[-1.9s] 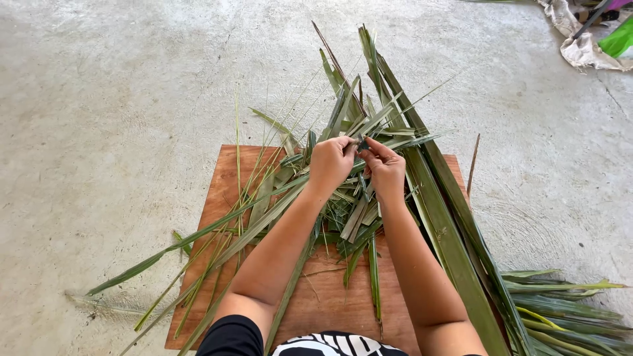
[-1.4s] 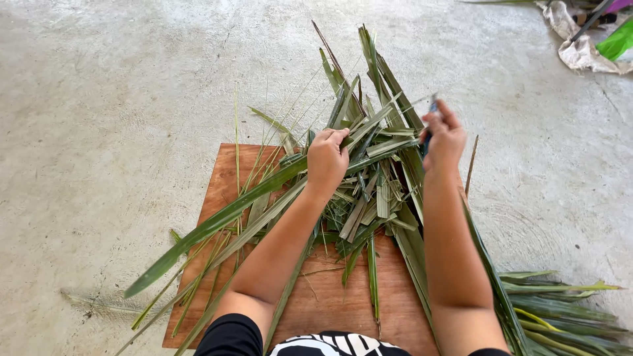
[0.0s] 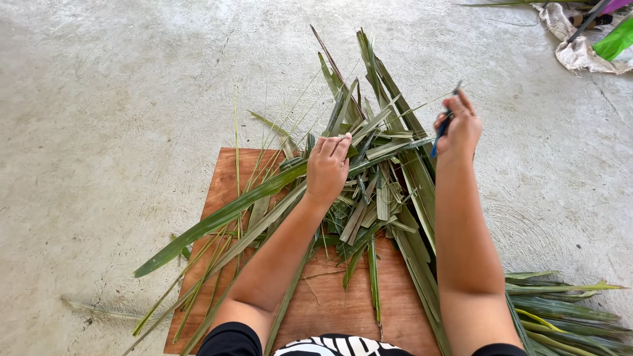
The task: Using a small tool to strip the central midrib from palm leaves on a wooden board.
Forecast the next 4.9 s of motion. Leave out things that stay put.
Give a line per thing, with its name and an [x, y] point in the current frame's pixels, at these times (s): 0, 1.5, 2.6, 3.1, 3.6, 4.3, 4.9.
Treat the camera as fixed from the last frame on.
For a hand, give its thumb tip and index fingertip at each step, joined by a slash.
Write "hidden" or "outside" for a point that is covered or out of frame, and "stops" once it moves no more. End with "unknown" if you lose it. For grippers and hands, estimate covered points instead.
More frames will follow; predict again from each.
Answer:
small blue knife: [444, 125] [426, 149] [368, 179] [365, 173] stops
long green palm leaf: [247, 201] [252, 185] [254, 190] [254, 201] [243, 206] [252, 202] [256, 210]
left hand: [347, 156]/[349, 133] [345, 138]/[353, 125] [337, 141]/[340, 141] [349, 157]/[351, 158] [348, 165]/[347, 165] [349, 162]/[350, 150] [354, 161]/[356, 147]
right hand: [452, 98]/[453, 91] [432, 124]/[434, 111] [366, 157]/[363, 155] [370, 160]/[373, 158] [364, 165]/[367, 165] [363, 162]/[365, 163] [362, 160]/[361, 166]

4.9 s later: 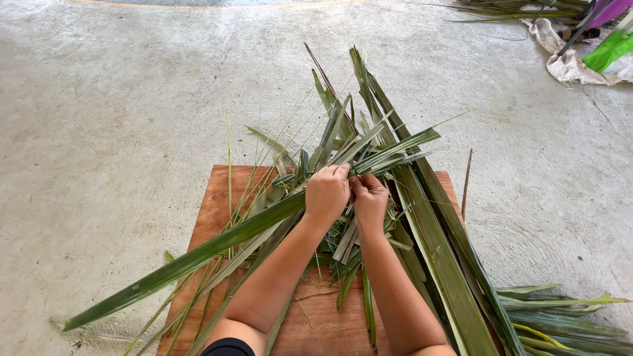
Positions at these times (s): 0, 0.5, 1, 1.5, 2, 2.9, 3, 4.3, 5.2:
small blue knife: [354, 186] [388, 172] [442, 131] [371, 157] [438, 146] [382, 148] [391, 145] [381, 161] [403, 164]
long green palm leaf: [247, 229] [251, 229] [225, 226] [245, 215] [242, 213] [247, 201] [247, 200] [252, 196] [247, 210]
left hand: [345, 178]/[346, 165] [342, 177]/[345, 162] [328, 158]/[329, 151] [352, 154]/[355, 157] [342, 155]/[346, 148] [352, 163]/[355, 143] [351, 164]/[355, 144] [367, 148]/[367, 145] [361, 168]/[363, 167]
right hand: [353, 177]/[352, 183] [395, 148]/[391, 145] [443, 128]/[447, 115] [370, 157]/[371, 145] [439, 131]/[444, 119] [381, 150]/[382, 139] [390, 145]/[389, 135] [381, 163]/[383, 155] [404, 158]/[408, 144]

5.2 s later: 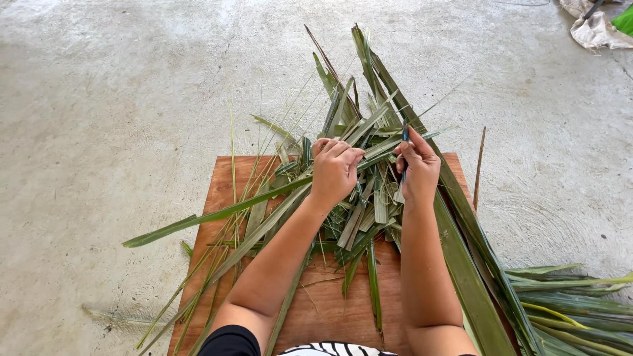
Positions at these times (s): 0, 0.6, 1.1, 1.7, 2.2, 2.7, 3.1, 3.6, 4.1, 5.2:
small blue knife: [405, 148] [417, 155] [384, 150] [379, 159] [373, 148] [394, 141] [398, 143] [449, 113] [395, 156] [361, 176]
long green palm leaf: [247, 203] [247, 198] [247, 200] [245, 205] [247, 205] [244, 209] [232, 219] [230, 220] [213, 227] [212, 216]
left hand: [360, 155]/[361, 154] [345, 155]/[347, 154] [368, 144]/[369, 143] [357, 145]/[357, 141] [365, 148]/[365, 141] [365, 146]/[364, 143] [353, 141]/[354, 141] [358, 158]/[360, 155] [353, 157]/[354, 158] [349, 166]/[350, 164]
right hand: [405, 142]/[410, 127] [428, 141]/[427, 122] [385, 153]/[387, 134] [378, 154]/[381, 133] [370, 155]/[375, 136] [394, 126]/[395, 113] [398, 135]/[401, 118] [451, 92]/[456, 78] [393, 155]/[398, 139] [361, 172]/[358, 159]

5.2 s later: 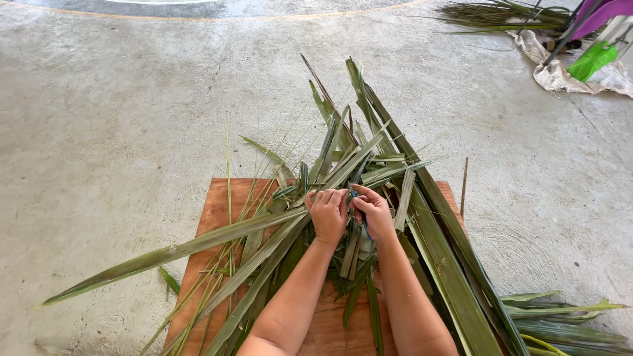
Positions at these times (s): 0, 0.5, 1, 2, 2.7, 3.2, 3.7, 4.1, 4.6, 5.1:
small blue knife: [354, 203] [353, 200] [357, 207] [362, 197] [351, 200] [373, 205] [386, 205] [350, 201] [377, 206] [364, 208]
long green palm leaf: [203, 242] [210, 231] [213, 235] [210, 229] [208, 230] [208, 231] [206, 228] stops
right hand: [355, 199]/[352, 186] [352, 200]/[350, 186] [356, 197]/[353, 186] [363, 195]/[364, 182] [351, 201]/[349, 188] [372, 192]/[373, 178] [389, 187]/[389, 180] [351, 200]/[348, 189] [379, 190]/[380, 178] [363, 193]/[360, 187]

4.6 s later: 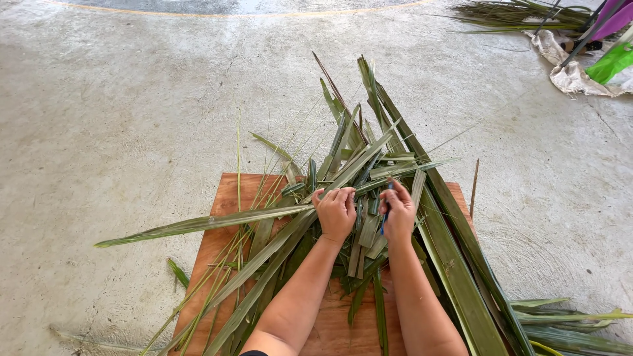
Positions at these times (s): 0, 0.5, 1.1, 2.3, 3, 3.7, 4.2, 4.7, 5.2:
small blue knife: [387, 206] [373, 208] [372, 209] [380, 203] [377, 199] [400, 202] [393, 199] [377, 208] [394, 209]
long green palm leaf: [218, 222] [219, 218] [219, 217] [234, 213] [241, 214] [248, 219] [120, 18] [436, 180] [420, 186]
left hand: [351, 192]/[352, 192] [353, 193]/[355, 194] [353, 191]/[355, 191] [369, 187]/[368, 185] [357, 183]/[358, 183] [350, 185]/[356, 185] [137, 43]/[116, 18] [328, 171]/[328, 168] [327, 184]/[326, 168]
right hand: [389, 190]/[390, 178] [373, 192]/[370, 186] [369, 196]/[367, 181] [383, 189]/[380, 177] [374, 190]/[376, 174] [410, 182]/[409, 172] [402, 181]/[399, 171] [380, 190]/[382, 176] [402, 187]/[401, 195]

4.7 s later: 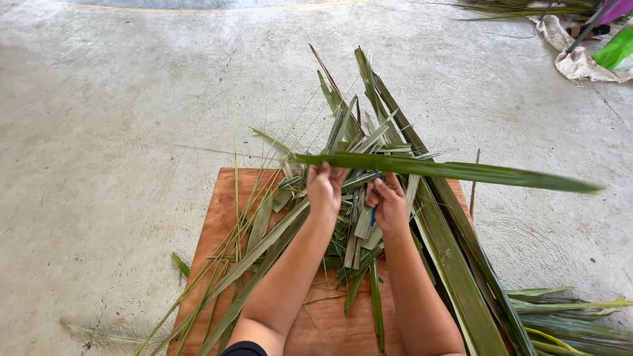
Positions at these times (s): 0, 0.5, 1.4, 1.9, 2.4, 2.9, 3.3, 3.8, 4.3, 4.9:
small blue knife: [376, 199] [394, 200] [337, 197] [362, 203] [345, 206] [356, 194] [376, 203] [382, 200] [383, 200] [394, 196]
long green palm leaf: [435, 169] [418, 176] [395, 155] [402, 152] [405, 163] [396, 149] [411, 156] [431, 149] [428, 146] [432, 155]
left hand: [326, 163]/[326, 160] [324, 175]/[323, 159] [331, 190]/[330, 191] [338, 187]/[341, 185] [332, 191]/[335, 192] [336, 189]/[338, 187] [339, 194]/[342, 190] [326, 191]/[331, 189] [338, 194]/[344, 192] [314, 188]/[325, 181]
right hand: [379, 180]/[380, 167] [402, 178]/[400, 185] [338, 199]/[337, 196] [362, 188]/[360, 178] [340, 200]/[337, 187] [353, 191]/[356, 179] [378, 185]/[378, 174] [389, 182]/[392, 168] [387, 182]/[393, 167] [399, 180]/[405, 165]

